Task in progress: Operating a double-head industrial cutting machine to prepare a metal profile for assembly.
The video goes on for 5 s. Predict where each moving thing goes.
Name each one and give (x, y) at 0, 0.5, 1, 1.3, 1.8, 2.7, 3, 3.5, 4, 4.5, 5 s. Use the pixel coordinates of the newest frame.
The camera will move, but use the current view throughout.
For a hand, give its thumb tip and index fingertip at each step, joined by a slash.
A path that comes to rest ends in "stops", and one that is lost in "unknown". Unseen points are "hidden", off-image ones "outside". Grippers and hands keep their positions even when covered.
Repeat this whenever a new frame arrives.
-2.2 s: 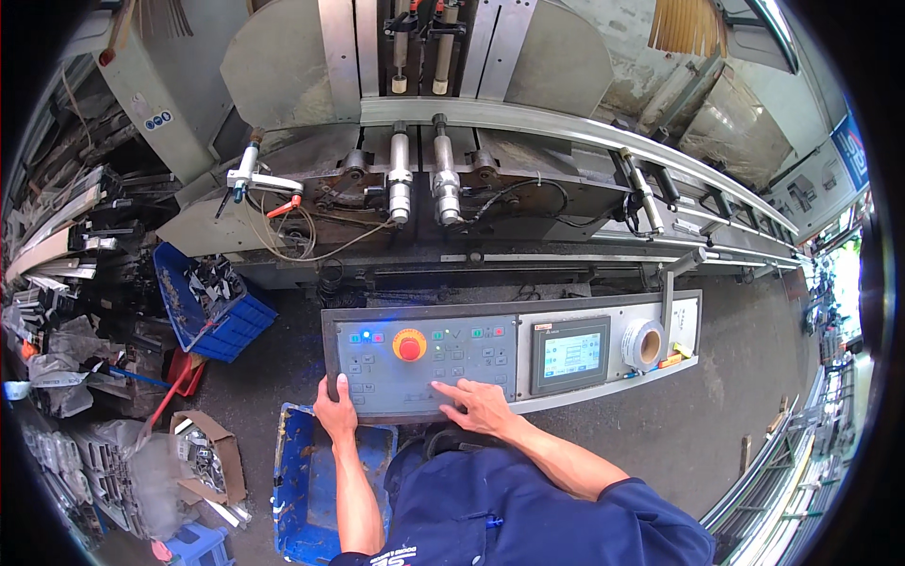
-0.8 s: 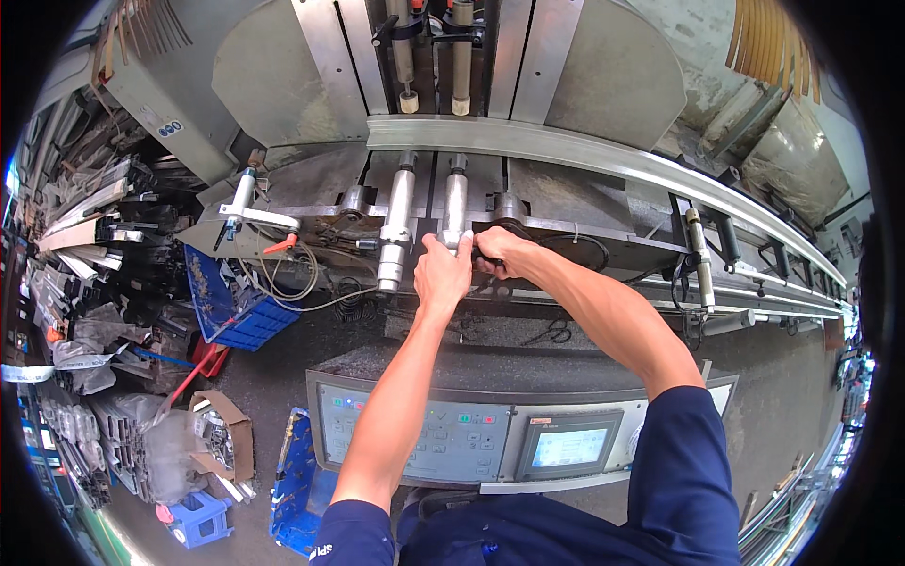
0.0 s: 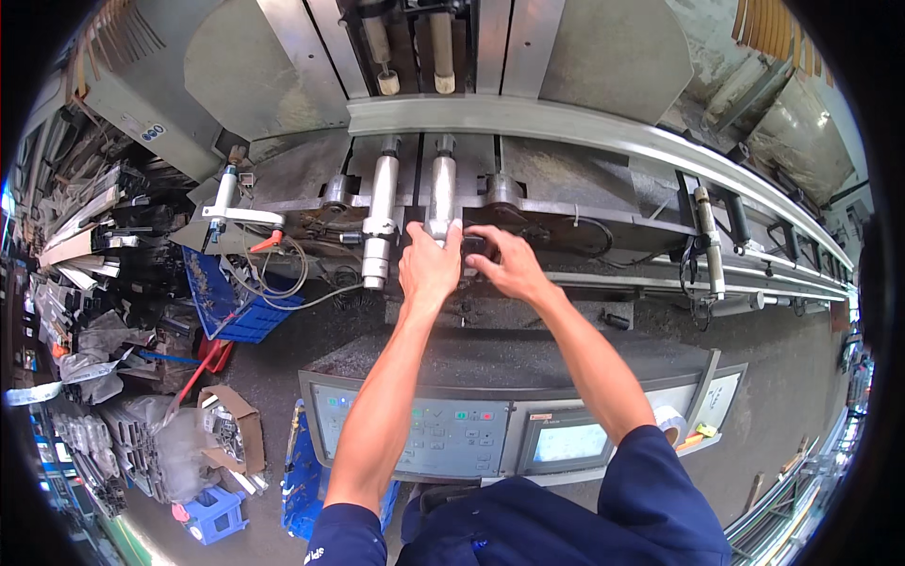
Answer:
left hand: (457, 226)/(420, 233) (456, 232)/(410, 223) (448, 237)/(402, 236) (444, 215)/(416, 229) (439, 218)/(418, 235) (455, 225)/(418, 223) (458, 225)/(418, 226) (466, 224)/(426, 224) (458, 224)/(420, 224) (460, 230)/(405, 223) (332, 418)/(318, 392)
right hand: (470, 261)/(471, 233) (459, 277)/(443, 285) (440, 277)/(426, 287) (483, 260)/(489, 244) (478, 246)/(489, 234) (436, 271)/(450, 279) (437, 279)/(449, 281) (434, 265)/(436, 276) (427, 277)/(438, 284) (422, 260)/(409, 264) (617, 424)/(594, 400)

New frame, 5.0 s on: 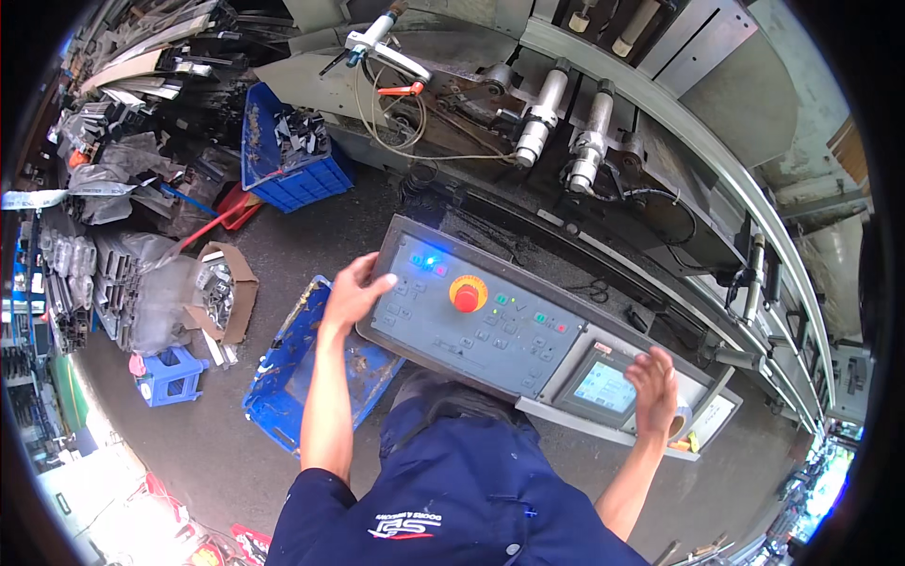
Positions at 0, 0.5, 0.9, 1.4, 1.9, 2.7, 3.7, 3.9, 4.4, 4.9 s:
left hand: (394, 282)/(383, 254) (395, 305)/(381, 266) (391, 309)/(380, 273) (385, 296)/(378, 275) (385, 298)/(375, 276) (388, 295)/(378, 277) (372, 442)/(370, 445) (370, 444)/(365, 445) (340, 293)/(346, 293) (383, 254)/(386, 253)
right hand: (672, 372)/(652, 349) (499, 444)/(502, 429) (491, 437)/(496, 437) (500, 423)/(508, 420) (497, 435)/(504, 430) (493, 466)/(500, 462) (511, 466)/(518, 454) (483, 457)/(491, 443) (480, 393)/(487, 386) (561, 424)/(568, 425)

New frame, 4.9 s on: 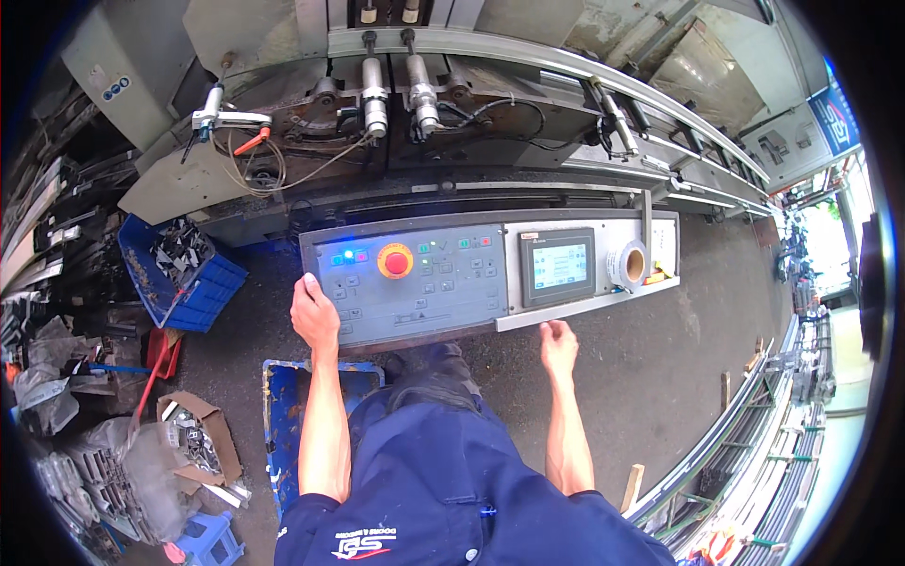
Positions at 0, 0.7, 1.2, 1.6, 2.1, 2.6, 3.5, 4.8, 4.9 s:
right hand: (544, 323)/(551, 322) (592, 279)/(580, 294) (589, 277)/(580, 288) (554, 299)/(559, 284) (596, 290)/(597, 285) (588, 298)/(590, 298) (586, 299)/(594, 297) (558, 302)/(564, 289) (552, 301)/(558, 286)

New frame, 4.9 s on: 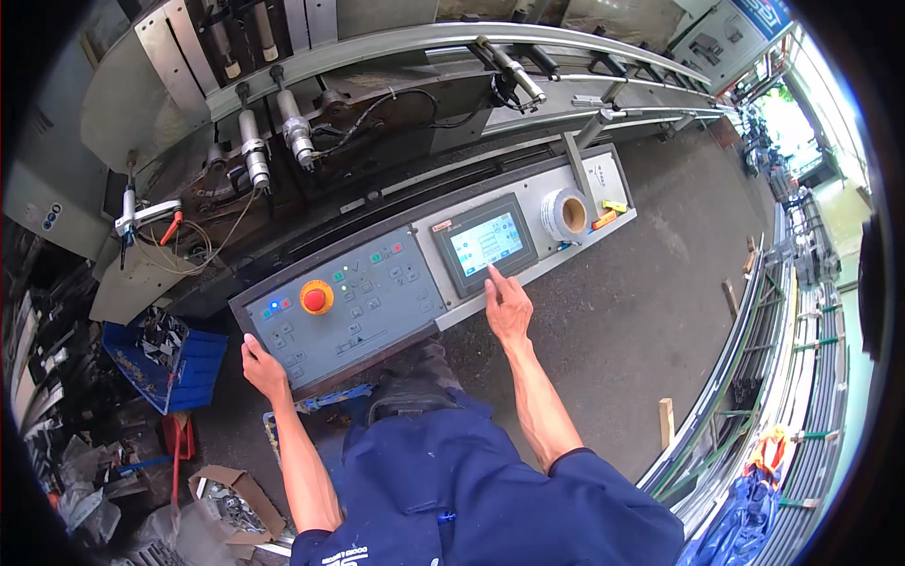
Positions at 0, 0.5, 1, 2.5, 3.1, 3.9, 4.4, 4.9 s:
left hand: (247, 335)/(256, 338) (247, 335)/(259, 340) (248, 335)/(259, 339) (249, 336)/(259, 339) (248, 334)/(257, 338) (263, 330)/(259, 335) stops
right hand: (491, 282)/(492, 266) (495, 275)/(498, 258) (512, 266)/(514, 269) (489, 264)/(509, 278) (505, 255)/(510, 278) (496, 263)/(509, 280) (492, 261)/(505, 280) (483, 265)/(502, 281)

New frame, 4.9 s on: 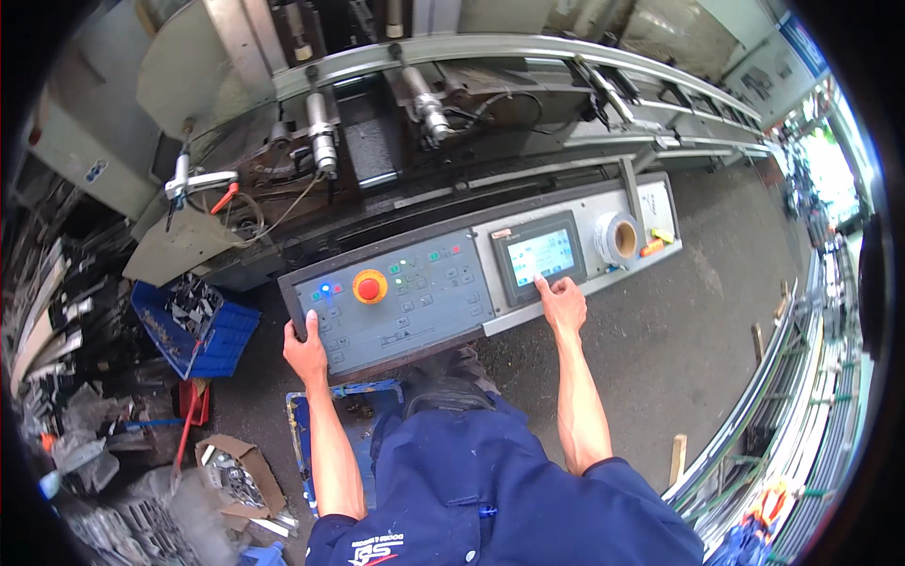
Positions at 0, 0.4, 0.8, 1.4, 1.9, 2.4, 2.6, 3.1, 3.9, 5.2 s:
left hand: (309, 312)/(302, 318) (316, 309)/(305, 314) (311, 311)/(303, 316) (311, 310)/(305, 317) (310, 312)/(306, 318) (284, 323)/(297, 328) (280, 325)/(285, 331) (280, 326)/(287, 336) (281, 322)/(292, 332) (285, 320)/(293, 334)
right hand: (537, 277)/(552, 295) (545, 275)/(559, 294) (540, 280)/(556, 297) (551, 273)/(558, 294) (551, 273)/(559, 294) (556, 263)/(561, 246) (552, 264)/(555, 247) (561, 250)/(564, 238) (567, 258)/(572, 247) (562, 278)/(563, 265)

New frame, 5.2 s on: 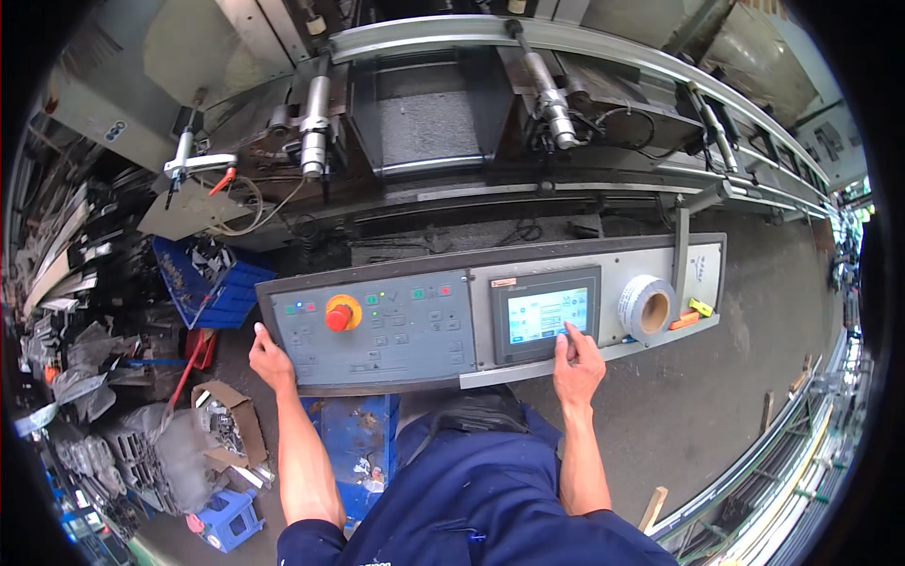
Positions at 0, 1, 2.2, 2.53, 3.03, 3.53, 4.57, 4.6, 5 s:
left hand: (259, 323)/(270, 332) (339, 342)/(268, 330) (272, 338)/(284, 348) (273, 337)/(285, 344) (273, 339)/(284, 347) (271, 337)/(281, 346) stops
right hand: (562, 339)/(567, 324) (525, 344)/(525, 327) (556, 345)/(561, 334) (553, 339)/(556, 336) (558, 345)/(563, 334) (553, 352)/(557, 341) (522, 324)/(522, 302) (517, 325)/(516, 303) (549, 350)/(550, 332)

